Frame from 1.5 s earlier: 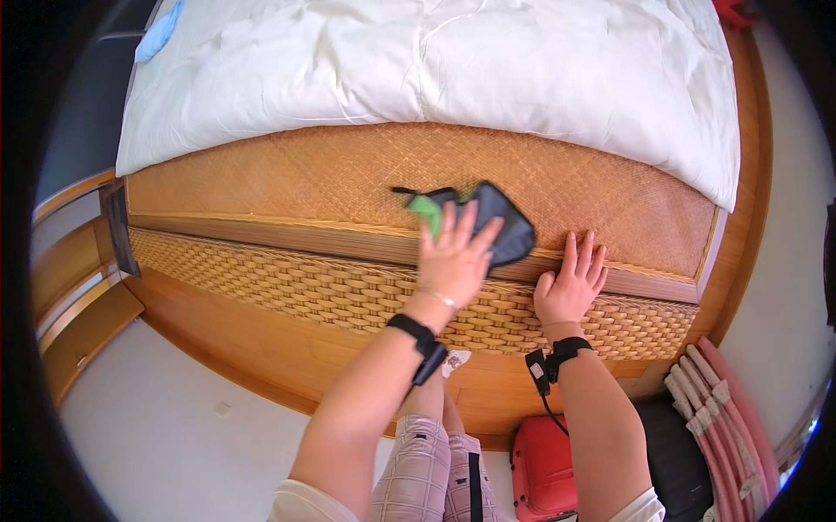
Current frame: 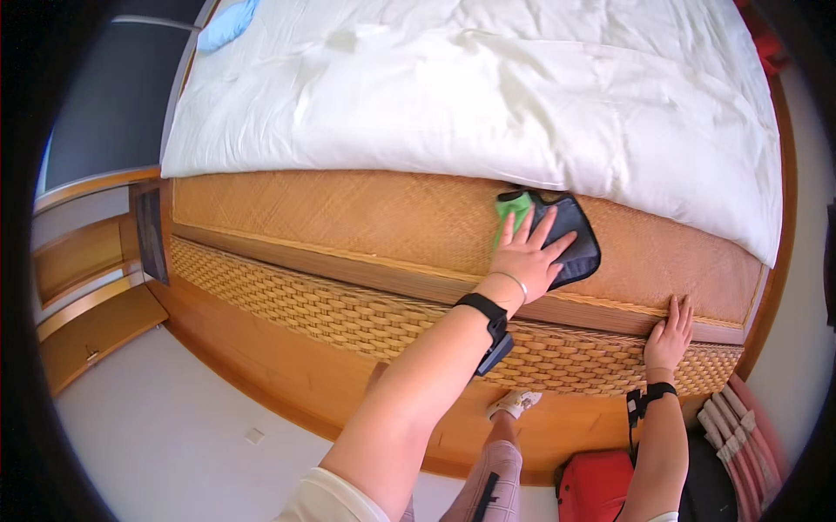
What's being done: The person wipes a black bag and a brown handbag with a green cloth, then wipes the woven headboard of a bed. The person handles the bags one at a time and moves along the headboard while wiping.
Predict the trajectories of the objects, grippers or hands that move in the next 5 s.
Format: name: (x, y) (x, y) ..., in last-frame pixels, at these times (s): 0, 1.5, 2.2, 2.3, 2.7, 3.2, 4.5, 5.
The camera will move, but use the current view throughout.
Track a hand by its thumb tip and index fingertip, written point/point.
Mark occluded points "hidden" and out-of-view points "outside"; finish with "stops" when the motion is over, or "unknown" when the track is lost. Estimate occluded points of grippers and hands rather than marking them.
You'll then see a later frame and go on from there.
green and gray cloth: (554, 235) (344, 218) (352, 230) (315, 226) (296, 212) (275, 197) (232, 192) (222, 211)
left hand: (562, 263)/(569, 229) (375, 246)/(360, 206) (379, 258)/(356, 217) (346, 247)/(320, 211) unknown
right hand: (668, 323)/(679, 295) (455, 269)/(494, 246) (458, 268)/(493, 242) (457, 267)/(492, 241) (461, 267)/(495, 242) (484, 265)/(511, 240) (262, 235)/(274, 206) (260, 234)/(271, 207)

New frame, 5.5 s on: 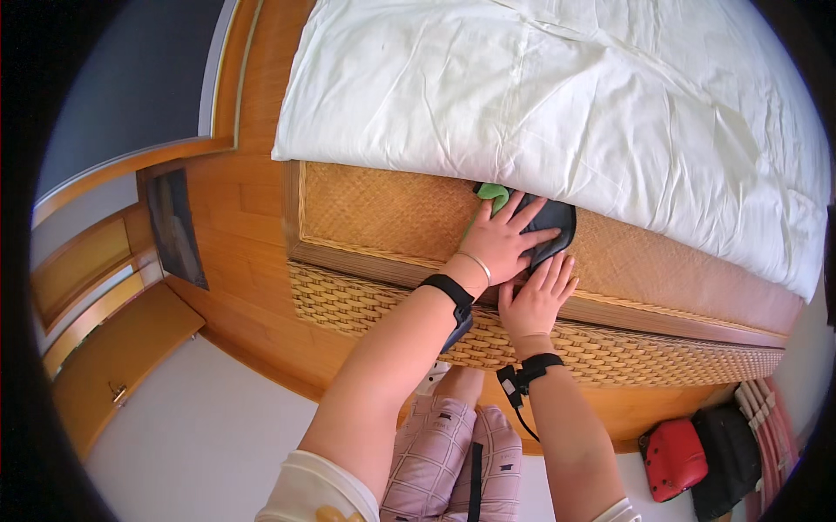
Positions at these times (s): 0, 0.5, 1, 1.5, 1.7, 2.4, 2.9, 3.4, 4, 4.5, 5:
green and gray cloth: (532, 222) (337, 205) (335, 201) (342, 203) (345, 203) (329, 146) (338, 53) (326, 182) (340, 56) (354, 4) outside
left hand: (530, 253)/(553, 226) (372, 222)/(338, 188) (368, 229)/(340, 185) unknown
right hand: (511, 277)/(552, 249) (516, 271)/(543, 238) (533, 271)/(554, 239) (514, 254)/(535, 223) (402, 203)/(382, 159) (395, 166)/(397, 149) (377, 144)/(408, 151) (380, 140)/(409, 139) (385, 137)/(415, 141) (393, 160)/(413, 165) (332, 72)/(364, 44)

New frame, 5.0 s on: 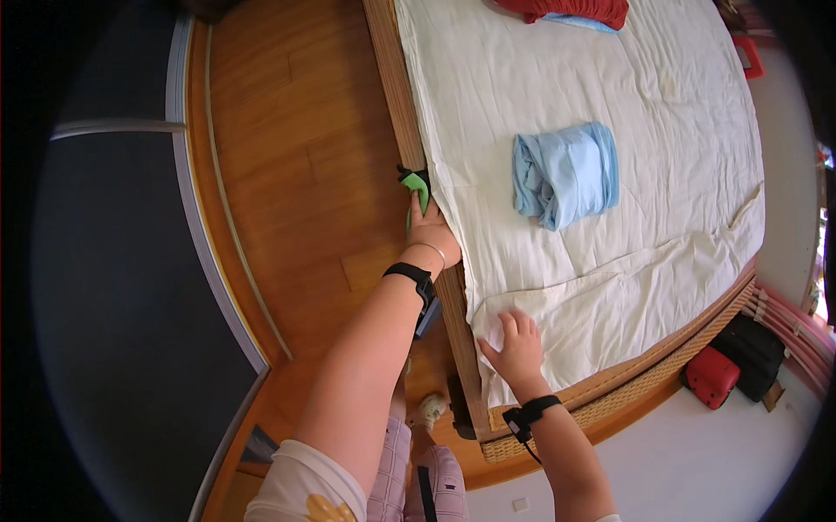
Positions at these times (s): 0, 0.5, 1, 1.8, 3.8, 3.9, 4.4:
green and gray cloth: (415, 189) (401, 149) (374, 86) (363, 28) (394, 100) (380, 54) (384, 75)
left hand: (465, 232)/(465, 197) (459, 204)/(452, 151) (416, 122)/(410, 94) (391, 50)/(396, 37) (418, 127)/(420, 105) (409, 72)/(405, 51) (407, 101)/(414, 76)
right hand: (483, 338)/(499, 308) (486, 232)/(485, 196) (470, 217)/(486, 199) (473, 220)/(487, 218) (442, 141)/(450, 106) (437, 139)/(446, 107) (419, 123)/(435, 100)

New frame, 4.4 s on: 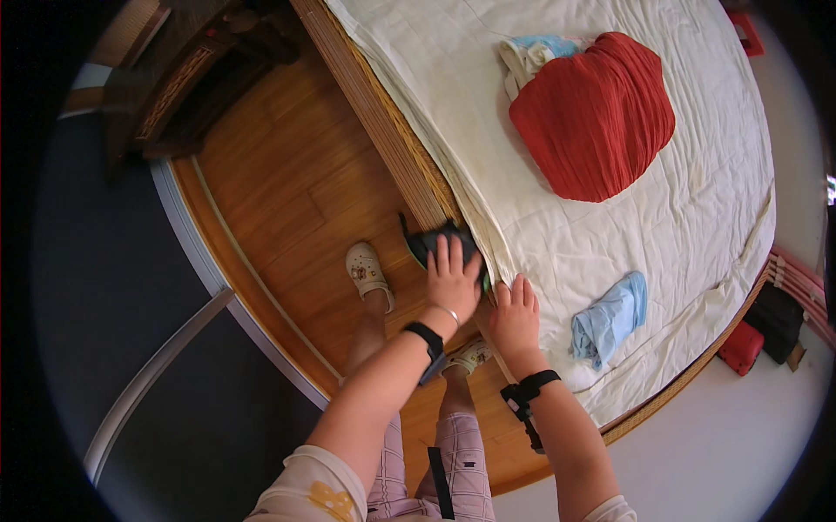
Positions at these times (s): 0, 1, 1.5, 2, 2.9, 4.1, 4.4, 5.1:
green and gray cloth: (445, 251) (367, 99) (339, 50) (299, 2) outside (304, 32) outside outside
left hand: (477, 280)/(475, 250) (408, 113)/(387, 90) (377, 60)/(360, 39) (323, 7)/(320, 2) outside outside unknown
right hand: (495, 308)/(503, 282) (414, 198)/(428, 178) (387, 148)/(404, 134) (351, 98)/(375, 103) (281, 41)/(299, 44) (316, 38)/(320, 33) outside outside

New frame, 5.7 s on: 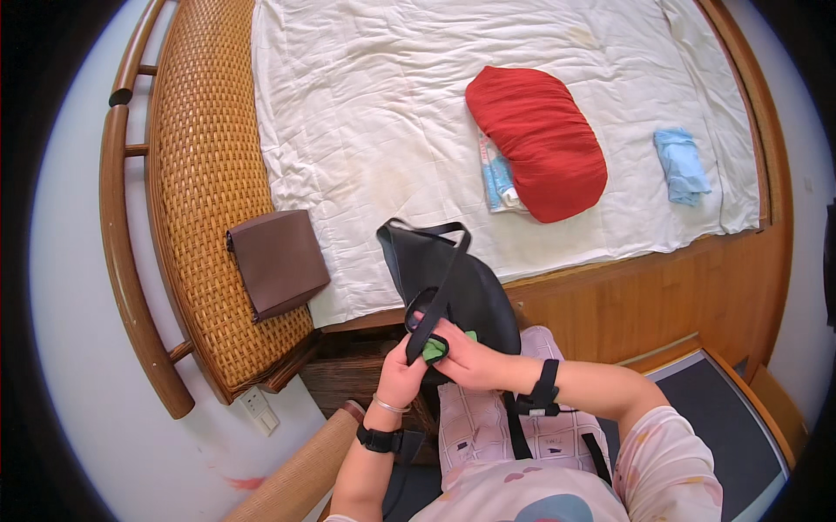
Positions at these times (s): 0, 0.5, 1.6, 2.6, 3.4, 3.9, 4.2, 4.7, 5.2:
green and gray cloth: (438, 342) (445, 352) (415, 316) (392, 283) (414, 255) (412, 314) (398, 325) (410, 308) (466, 292)
black leather bag: (451, 290) (449, 291) (430, 300) (417, 299) (398, 301) (409, 293) stops
left hand: (432, 350)/(433, 331) (437, 328)/(426, 302) (415, 302)/(419, 302) (381, 302)/(387, 315) (370, 311)/(372, 304) (387, 324)/(393, 319) (390, 326)/(393, 317) (394, 320)/(407, 317) (375, 312)/(406, 303)
right hand: (435, 347)/(418, 317) (443, 371)/(430, 327) (412, 329)/(411, 296) (394, 300)/(383, 280) (407, 273)/(402, 248) (411, 328)/(408, 308) (397, 344)/(392, 316) (406, 340)/(400, 310) (455, 305)/(451, 282)

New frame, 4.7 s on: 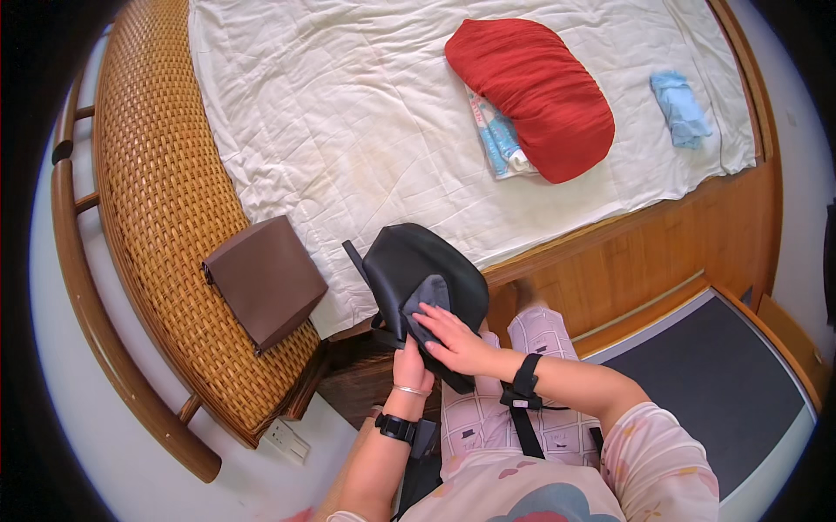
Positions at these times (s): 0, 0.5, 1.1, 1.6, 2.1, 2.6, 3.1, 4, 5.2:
green and gray cloth: (427, 307) (482, 275) (469, 321) (504, 300) (602, 313) (625, 201) (476, 268) (409, 299) (429, 292)
black leather bag: (421, 287) (422, 292) (408, 279) (455, 279) (521, 285) (520, 248) (450, 262) (431, 278) (446, 283)
left hand: (411, 323)/(423, 315) (396, 327)/(428, 307) (382, 324)/(407, 297) (442, 324)/(421, 295) (462, 283)/(425, 248) (467, 284)/(448, 265) (430, 311)/(435, 287) (359, 337)/(406, 308) (401, 307)/(427, 305)
right hand: (430, 342)/(417, 311) (473, 291)/(463, 265) (484, 362)/(463, 327) (526, 311)/(519, 301) (615, 326)/(606, 317) (634, 218)/(609, 203) (483, 298)/(480, 266) (416, 334)/(407, 315) (418, 317)/(416, 301)

